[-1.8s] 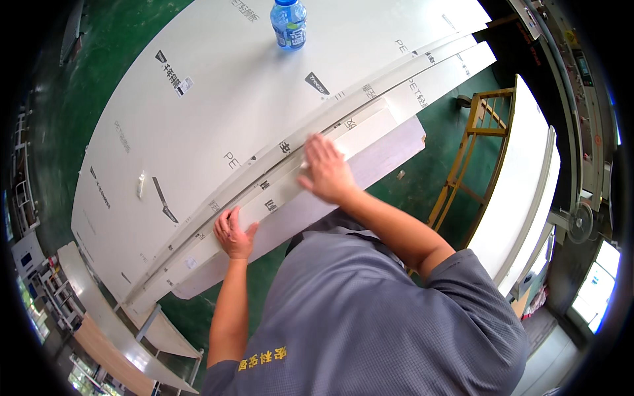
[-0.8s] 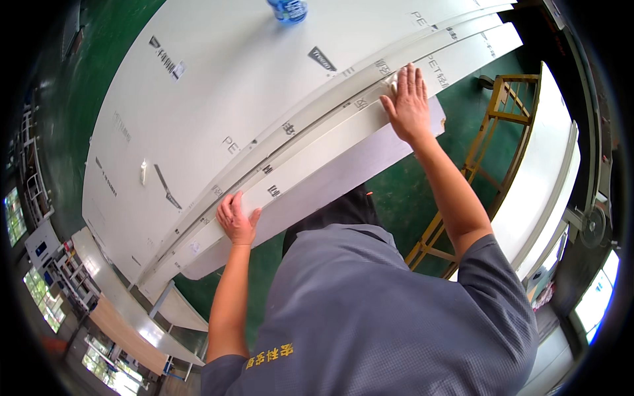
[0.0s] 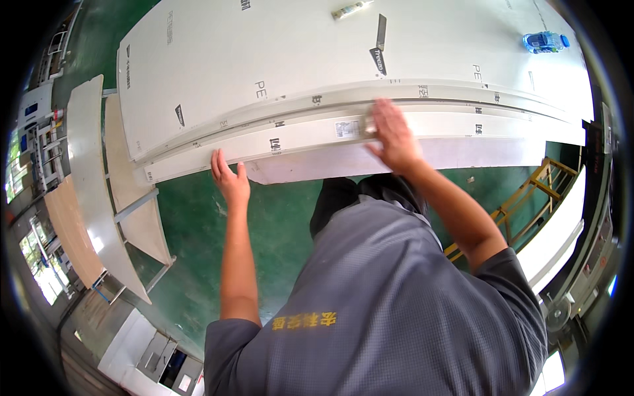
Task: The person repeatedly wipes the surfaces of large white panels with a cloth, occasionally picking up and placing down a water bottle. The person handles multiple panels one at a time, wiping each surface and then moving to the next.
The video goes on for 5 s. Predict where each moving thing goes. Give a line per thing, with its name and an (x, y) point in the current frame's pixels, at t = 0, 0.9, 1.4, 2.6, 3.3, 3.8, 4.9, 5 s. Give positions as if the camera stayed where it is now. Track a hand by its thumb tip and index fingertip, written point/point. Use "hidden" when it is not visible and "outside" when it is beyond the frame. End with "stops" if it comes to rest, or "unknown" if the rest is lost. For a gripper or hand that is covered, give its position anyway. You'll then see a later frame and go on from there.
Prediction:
folded white cloth: (374, 123) (318, 127) (246, 147) (286, 161) (344, 136) (267, 135) (181, 161) (163, 165)
short narrow white panel strip: (376, 127) (362, 126) (264, 144) (285, 146) (358, 126) (347, 125) (238, 144) (224, 146)
left hand: (242, 162)/(222, 148) (207, 182)/(193, 162) (173, 194)/(165, 185) (196, 170)/(194, 151) (178, 171)/(176, 150) (191, 167)/(185, 146) (158, 180)/(167, 174) (159, 180)/(168, 174)
right hand: (373, 139)/(383, 104) (296, 145)/(308, 111) (247, 164)/(237, 131) (284, 171)/(283, 163) (353, 136)/(347, 125) (261, 151)/(268, 119) (179, 182)/(173, 153) (168, 185)/(157, 161)

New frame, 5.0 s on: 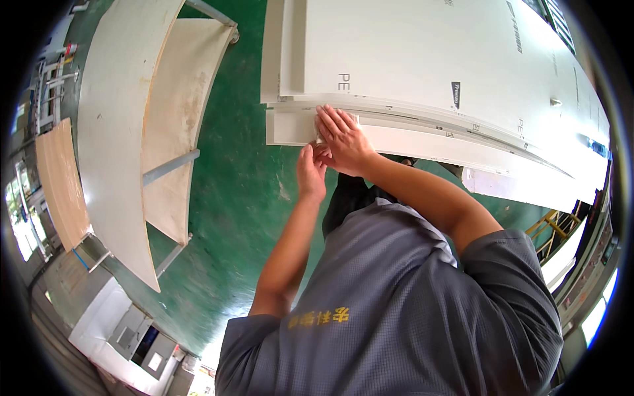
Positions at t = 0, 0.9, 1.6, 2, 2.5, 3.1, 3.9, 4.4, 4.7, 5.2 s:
folded white cloth: (335, 127) (352, 142) (543, 170) (523, 169) (568, 181) (569, 183) (558, 188) (558, 176) (563, 178) (562, 186)
short narrow white panel strip: (505, 161) (501, 157) (508, 157) (525, 164) (534, 165) (542, 169) (535, 118) (539, 129) stops
medium-length white panel strip: hidden hidden hidden hidden hidden hidden (523, 163) (528, 163) (532, 166) (536, 171)
left hand: (305, 145)/(316, 140) (333, 137)/(333, 123) (503, 172)/(515, 153) (494, 167)/(506, 151) (481, 162)/(495, 145) (484, 166)/(494, 149) (519, 121)/(527, 106) (513, 177)/(526, 154) stops
right hand: (329, 158)/(328, 118) (363, 161)/(349, 133) (531, 181)/(545, 162) (512, 176)/(527, 159) (563, 177)/(570, 177) (568, 184)/(571, 178) (557, 192)/(557, 184) (552, 176)/(560, 167) (557, 178)/(565, 173) (559, 184)/(567, 181)

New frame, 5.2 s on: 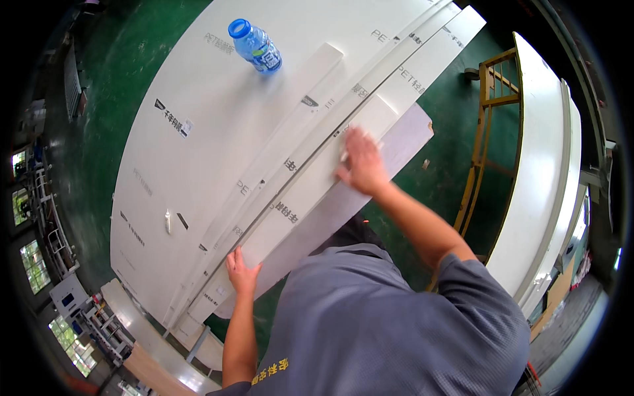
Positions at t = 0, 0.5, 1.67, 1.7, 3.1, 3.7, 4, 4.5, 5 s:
folded white cloth: (353, 149) (379, 109) (283, 206) (277, 214) (229, 263) (219, 287) (227, 290) (218, 280) (183, 324)
medium-length white panel strip: (257, 243) (256, 242) (257, 242) (256, 239) (247, 258) (225, 289) (230, 281) (226, 276) (191, 316)
left hand: (259, 266)/(238, 246) (257, 265)/(237, 245) (270, 266)/(244, 253) (270, 272)/(245, 260) (248, 323)/(239, 318) (191, 331)/(196, 325) stops
right hand: (342, 161)/(357, 127) (347, 123)/(371, 95) (277, 222)/(274, 192) (271, 231)/(267, 202) (230, 275)/(220, 256) (217, 291)/(211, 277) (226, 292)/(220, 280) (216, 284)/(213, 271) (190, 333)/(178, 323)

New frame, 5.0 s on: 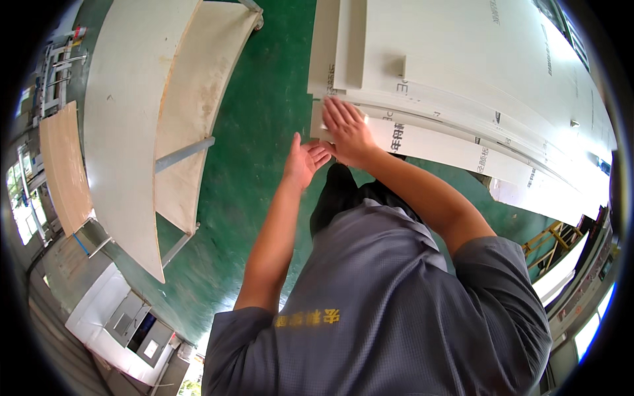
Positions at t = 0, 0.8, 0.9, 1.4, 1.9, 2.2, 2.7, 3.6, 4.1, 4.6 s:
folded white cloth: (344, 119) (326, 141) (357, 143) (480, 180) (490, 190) (464, 255) (479, 285) (428, 348) (474, 282) (508, 229)
medium-length white panel strip: (525, 173) (516, 170) (555, 189) (582, 239) (549, 267) (500, 336) (487, 346) (467, 359) (496, 351) (496, 351)
left hand: (295, 133)/(322, 141) (301, 133)/(319, 138) (305, 142)/(309, 140) (346, 138)/(355, 110) (321, 147)/(331, 127) (343, 223)/(352, 201) (423, 292)/(435, 277) (441, 302)/(444, 294) (371, 241)/(370, 239) (396, 207)/(395, 202)
right hand: (328, 143)/(332, 107) (333, 160)/(323, 136) (356, 158)/(348, 134) (477, 184)/(475, 173) (497, 197)/(495, 184) (471, 259)/(471, 248) (483, 291)/(485, 284) (426, 352)/(430, 349) (476, 288)/(477, 276) (511, 230)/(511, 222)

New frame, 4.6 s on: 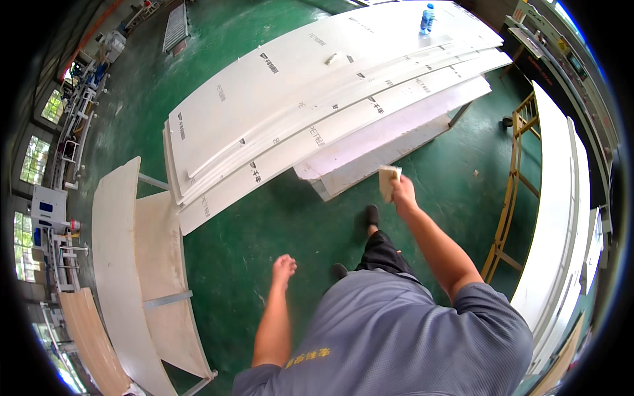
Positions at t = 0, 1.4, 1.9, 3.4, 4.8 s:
folded white cloth: (388, 182) (316, 161) (203, 236) (312, 172) (455, 84)
long white panel strip: (371, 109) (344, 120) (259, 171) (377, 107) (414, 105)
left hand: (291, 258)/(291, 256) (201, 259)/(210, 257) (206, 256)/(218, 241) (225, 220)/(212, 212) (431, 121)/(425, 96)
right hand: (390, 179)/(384, 175) (308, 181)/(307, 153) (208, 249)/(198, 229) (300, 189)/(302, 165) (449, 88)/(456, 79)

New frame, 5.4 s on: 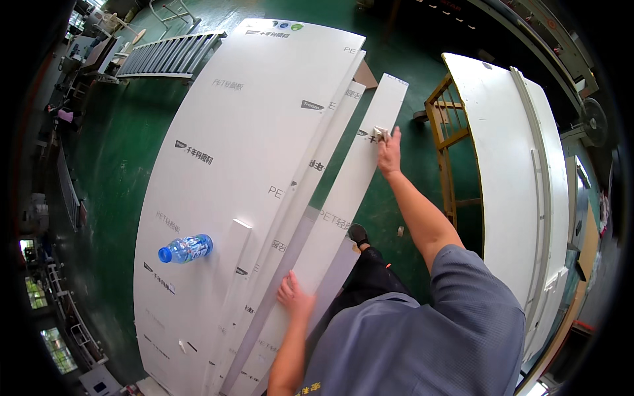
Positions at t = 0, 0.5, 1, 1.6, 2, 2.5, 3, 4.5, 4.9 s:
folded white cloth: (381, 135) (387, 161) (358, 145) (207, 190) (167, 235) (179, 168) (168, 155) (375, 85) (375, 79)
blue plastic water bottle: (187, 248) (187, 248) (187, 248) (187, 248) (188, 248) (203, 194) stops
long white panel strip: (277, 327) (281, 338) (277, 314) (274, 330) (273, 331) (272, 333) (270, 335) (301, 274) (305, 266)
left hand: (314, 293)/(288, 274) (315, 317)/(299, 303) (286, 310)/(274, 294) (295, 320)/(267, 310) (295, 319)/(266, 308) (294, 321)/(266, 310) (292, 324)/(265, 313) (321, 285)/(288, 267) (319, 292)/(286, 273)
right hand: (373, 143)/(376, 132) (390, 155)/(382, 157) (363, 144)/(355, 141) (217, 197)/(205, 185) (167, 240)/(166, 231) (175, 176)/(180, 163) (175, 161)/(173, 150) (360, 98)/(369, 79) (361, 91)/(370, 76)

